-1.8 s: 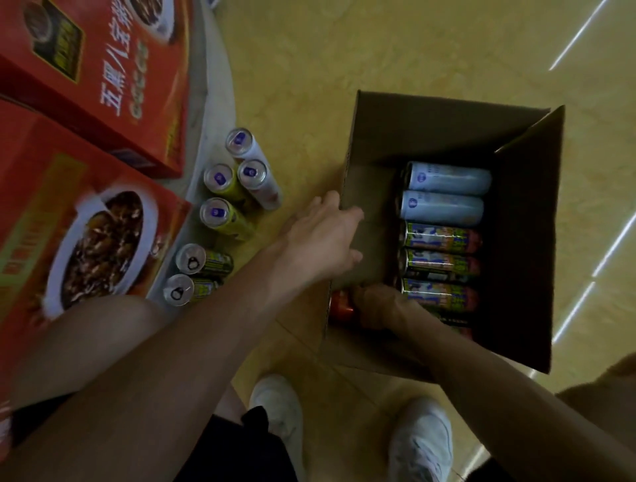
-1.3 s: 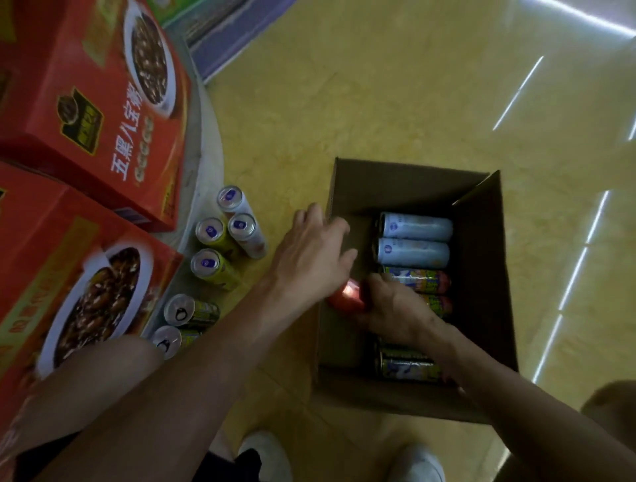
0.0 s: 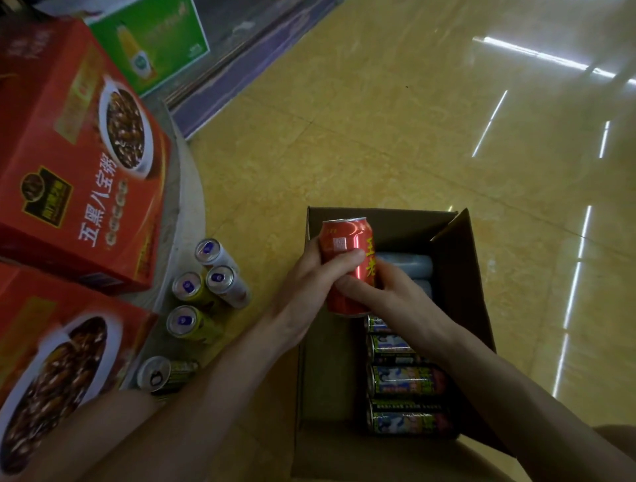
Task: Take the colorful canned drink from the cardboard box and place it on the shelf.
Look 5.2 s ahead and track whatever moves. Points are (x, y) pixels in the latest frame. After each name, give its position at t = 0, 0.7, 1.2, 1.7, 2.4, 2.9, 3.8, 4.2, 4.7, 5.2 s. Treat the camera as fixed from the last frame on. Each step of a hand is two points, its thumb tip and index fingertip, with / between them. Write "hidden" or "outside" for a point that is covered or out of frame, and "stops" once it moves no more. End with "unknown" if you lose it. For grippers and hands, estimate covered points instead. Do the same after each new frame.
red drink can: (348, 266) (354, 252) (347, 321) hidden hidden hidden hidden hidden hidden hidden
left hand: (365, 255)/(356, 237) (365, 255)/(357, 238) (378, 352)/(351, 318) unknown
right hand: (336, 278)/(337, 265) (349, 288)/(345, 268) (336, 379)/(344, 349) unknown

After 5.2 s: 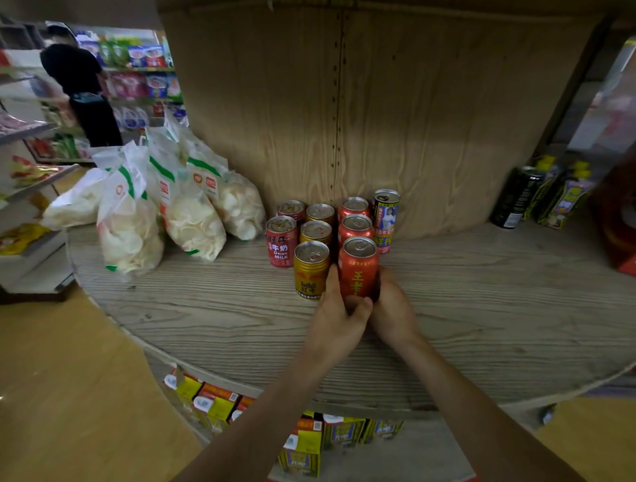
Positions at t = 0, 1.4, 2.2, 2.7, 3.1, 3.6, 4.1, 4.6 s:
left hand: (370, 300)/(337, 259) outside outside outside outside outside outside outside
right hand: (346, 296)/(363, 271) outside outside outside outside outside outside outside

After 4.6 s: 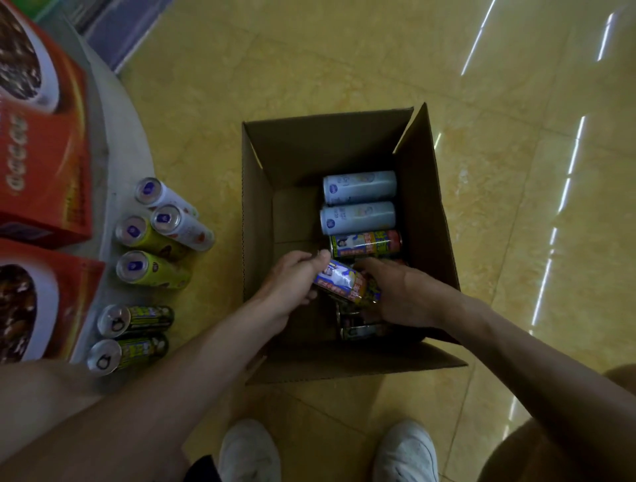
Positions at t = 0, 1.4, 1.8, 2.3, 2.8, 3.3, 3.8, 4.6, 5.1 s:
slim colorful drink can: (347, 283) (305, 296) hidden hidden hidden hidden hidden hidden hidden
left hand: (328, 249)/(324, 259) (331, 264)/(332, 271) unknown
right hand: (361, 313)/(353, 263) (286, 358)/(299, 331) unknown

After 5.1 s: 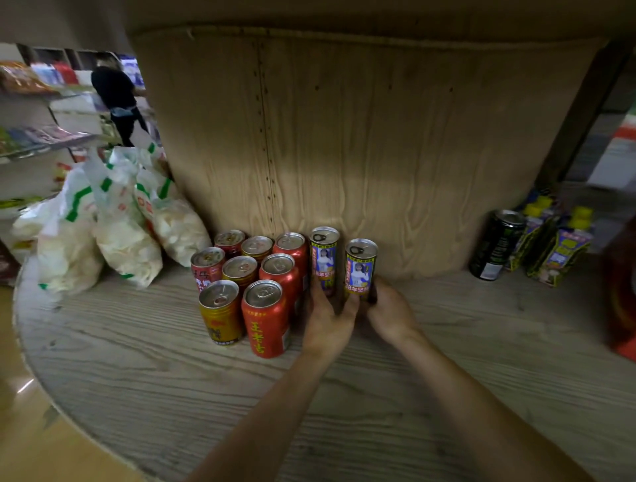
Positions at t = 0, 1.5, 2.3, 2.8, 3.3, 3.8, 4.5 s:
left hand: (358, 293)/(317, 271) (356, 335)/(324, 295) outside outside outside outside outside
right hand: (353, 301)/(359, 287) (358, 330)/(361, 305) outside outside outside outside outside

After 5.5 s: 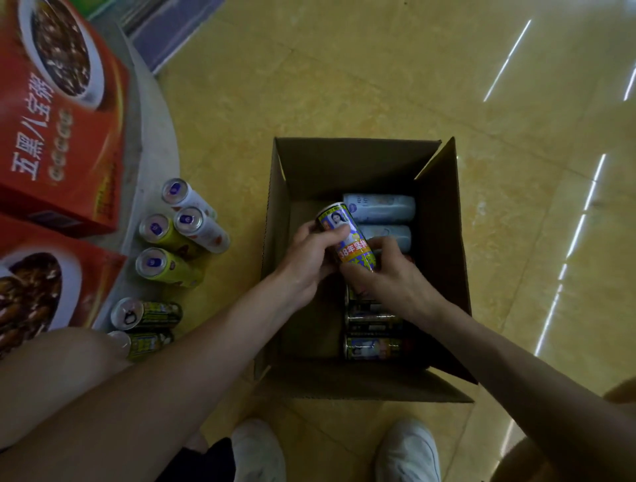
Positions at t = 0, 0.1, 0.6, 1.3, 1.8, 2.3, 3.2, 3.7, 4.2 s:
left hand: (348, 232)/(339, 227) (347, 226)/(349, 221) (355, 221)/(351, 208) (439, 170)/(348, 174) unknown
right hand: (343, 265)/(363, 248) (343, 256)/(355, 246) (333, 245)/(326, 243) unknown

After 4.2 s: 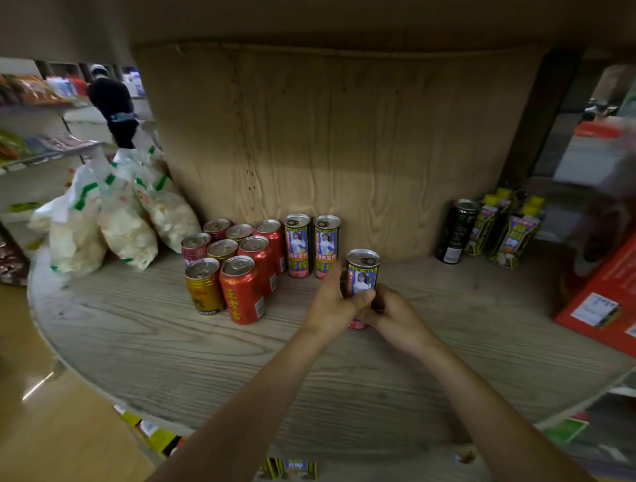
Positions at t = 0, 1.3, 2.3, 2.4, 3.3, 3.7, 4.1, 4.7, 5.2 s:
slim colorful drink can: (362, 286) (355, 243) (350, 247) (350, 247) hidden hidden hidden hidden hidden
left hand: (371, 299)/(357, 265) (359, 273)/(342, 258) (352, 307)/(343, 283) (357, 328)/(351, 299) outside outside outside outside outside
right hand: (354, 311)/(353, 295) (351, 273)/(360, 258) (360, 310)/(361, 308) (368, 333)/(367, 333) outside outside outside outside outside

